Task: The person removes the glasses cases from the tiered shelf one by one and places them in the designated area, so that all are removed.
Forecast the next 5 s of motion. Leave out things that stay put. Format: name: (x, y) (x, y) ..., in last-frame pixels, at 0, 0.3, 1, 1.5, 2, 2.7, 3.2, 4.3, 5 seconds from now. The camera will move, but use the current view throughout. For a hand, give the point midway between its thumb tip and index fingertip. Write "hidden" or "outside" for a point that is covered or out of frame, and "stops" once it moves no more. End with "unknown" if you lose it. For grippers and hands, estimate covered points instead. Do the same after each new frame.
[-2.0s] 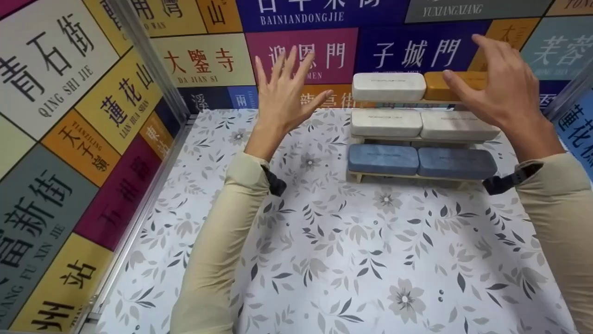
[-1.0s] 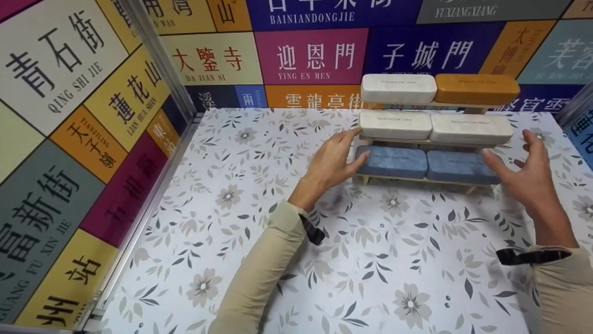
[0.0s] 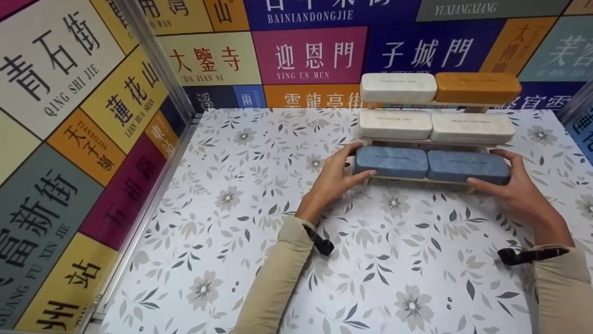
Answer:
blue glasses case: (392, 162) (391, 162) (392, 162) (393, 160) (394, 158) (351, 117) (322, 114) (325, 134) (328, 131)
left hand: (375, 153) (373, 154) (373, 155) (376, 153) (375, 148) (329, 116) (305, 113) (312, 125) (313, 125)
right hand: (487, 161) (483, 167) stops

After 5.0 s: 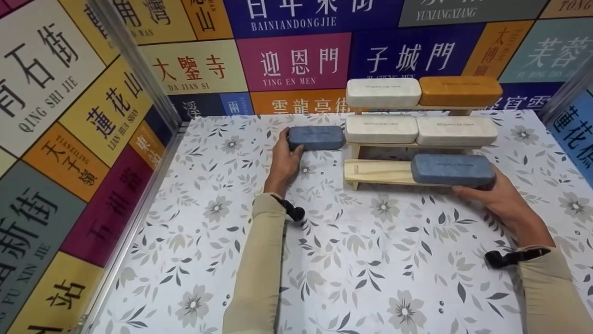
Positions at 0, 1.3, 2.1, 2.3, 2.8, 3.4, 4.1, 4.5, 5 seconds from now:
blue glasses case: (452, 170) (452, 170) (452, 170) (449, 169) (449, 169) (438, 169) (436, 169) (420, 145) (367, 113)
left hand: (301, 131) (303, 127) (399, 158) (414, 169) (427, 164) (415, 159) (418, 162) (397, 141) (342, 112)

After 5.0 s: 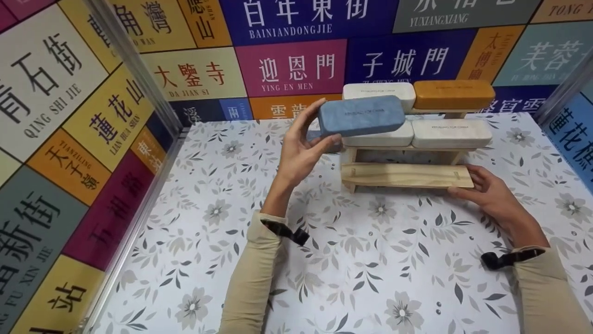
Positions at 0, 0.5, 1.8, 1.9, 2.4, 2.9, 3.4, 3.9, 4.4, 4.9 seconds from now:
blue glasses case: (361, 116) (327, 110) (276, 128) (273, 129) (258, 138) (257, 143) stops
left hand: (337, 116) (304, 110) (258, 123) (255, 124) (241, 134) (242, 139) (245, 140) (247, 137) (248, 137) (258, 128)

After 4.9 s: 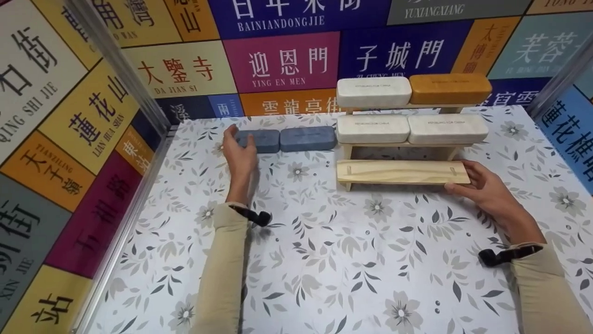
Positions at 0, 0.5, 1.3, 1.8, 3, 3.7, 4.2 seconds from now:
left hand: (249, 125) (283, 112) (341, 120) (351, 126) (347, 129) stops

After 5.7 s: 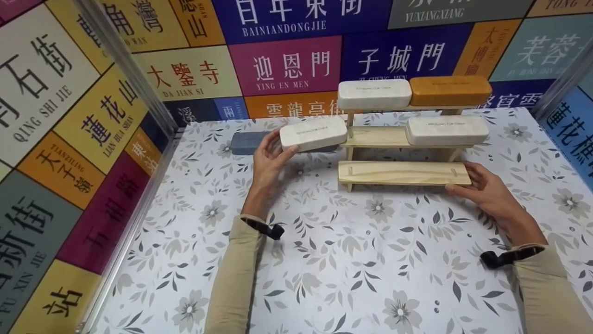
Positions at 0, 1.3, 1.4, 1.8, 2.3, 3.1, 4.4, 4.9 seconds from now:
white glasses case: (313, 134) (308, 154) (309, 156) (308, 161) stops
left hand: (295, 134) (294, 149) (294, 150) (295, 154) (293, 155) (297, 156) (301, 147) (342, 142)

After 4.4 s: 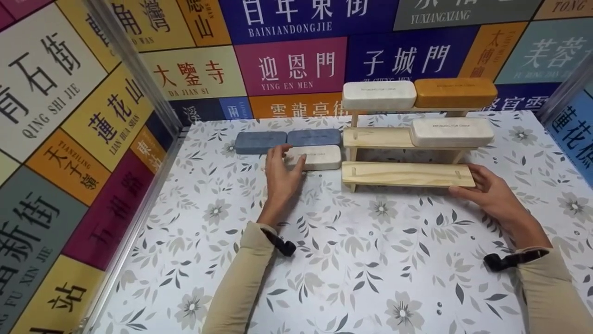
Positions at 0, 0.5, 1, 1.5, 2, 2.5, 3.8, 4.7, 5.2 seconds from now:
white glasses case: (452, 132) (452, 132) (452, 132) (452, 132) (452, 132) (453, 132) (451, 133) (416, 139) (398, 138)
left hand: (305, 147) (345, 143) (373, 138) (400, 134) (416, 127) (432, 126) (429, 128) (397, 135) (377, 129)

